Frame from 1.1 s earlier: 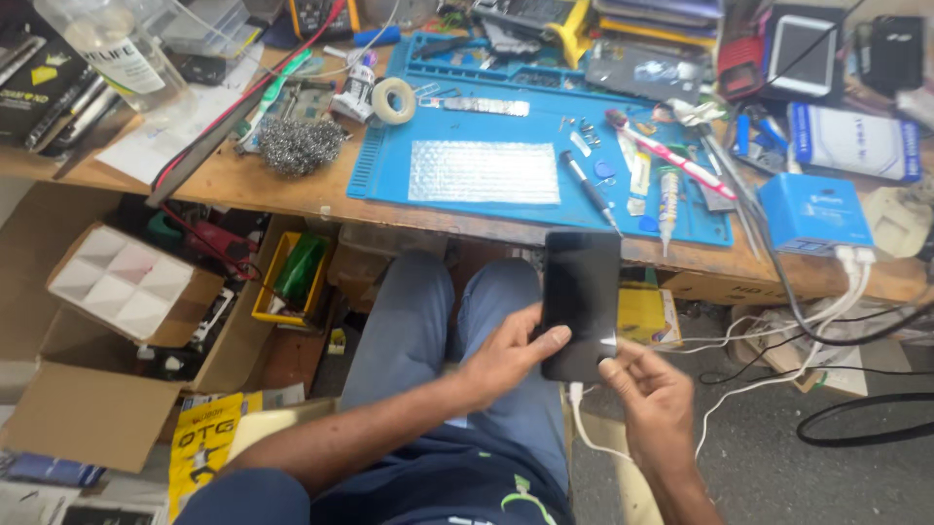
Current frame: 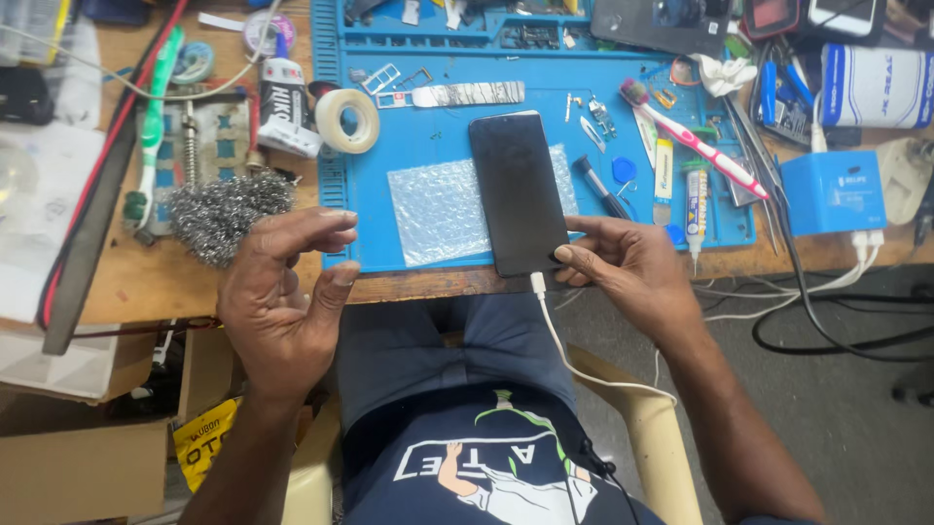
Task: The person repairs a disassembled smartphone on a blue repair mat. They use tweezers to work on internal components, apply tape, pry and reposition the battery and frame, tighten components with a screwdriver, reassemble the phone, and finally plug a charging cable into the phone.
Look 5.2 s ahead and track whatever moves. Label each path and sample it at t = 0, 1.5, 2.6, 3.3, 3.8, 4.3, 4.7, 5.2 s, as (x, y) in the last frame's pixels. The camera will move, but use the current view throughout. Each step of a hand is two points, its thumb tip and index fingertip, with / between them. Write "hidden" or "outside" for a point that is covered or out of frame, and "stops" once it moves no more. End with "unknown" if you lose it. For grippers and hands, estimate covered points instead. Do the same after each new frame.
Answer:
black smartphone: (518, 193) (536, 215) stops
left hand: (361, 262)/(336, 227) (275, 456)/(259, 448) (266, 429)/(236, 407) unknown
right hand: (565, 253)/(563, 222) (654, 418)/(666, 415) (721, 404)/(739, 394) (789, 318)/(807, 301) (688, 286)/(703, 271) (676, 333)/(688, 318) (630, 299)/(641, 284) unknown

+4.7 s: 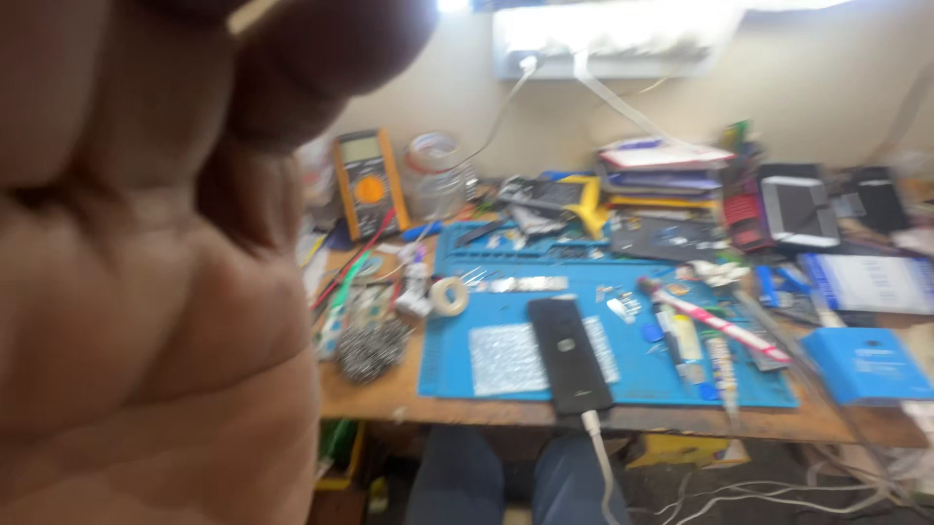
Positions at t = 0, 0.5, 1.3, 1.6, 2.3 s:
left hand: (246, 244)/(234, 89) (357, 479)/(345, 417) outside/(455, 503) outside/(481, 516) outside/(491, 505)

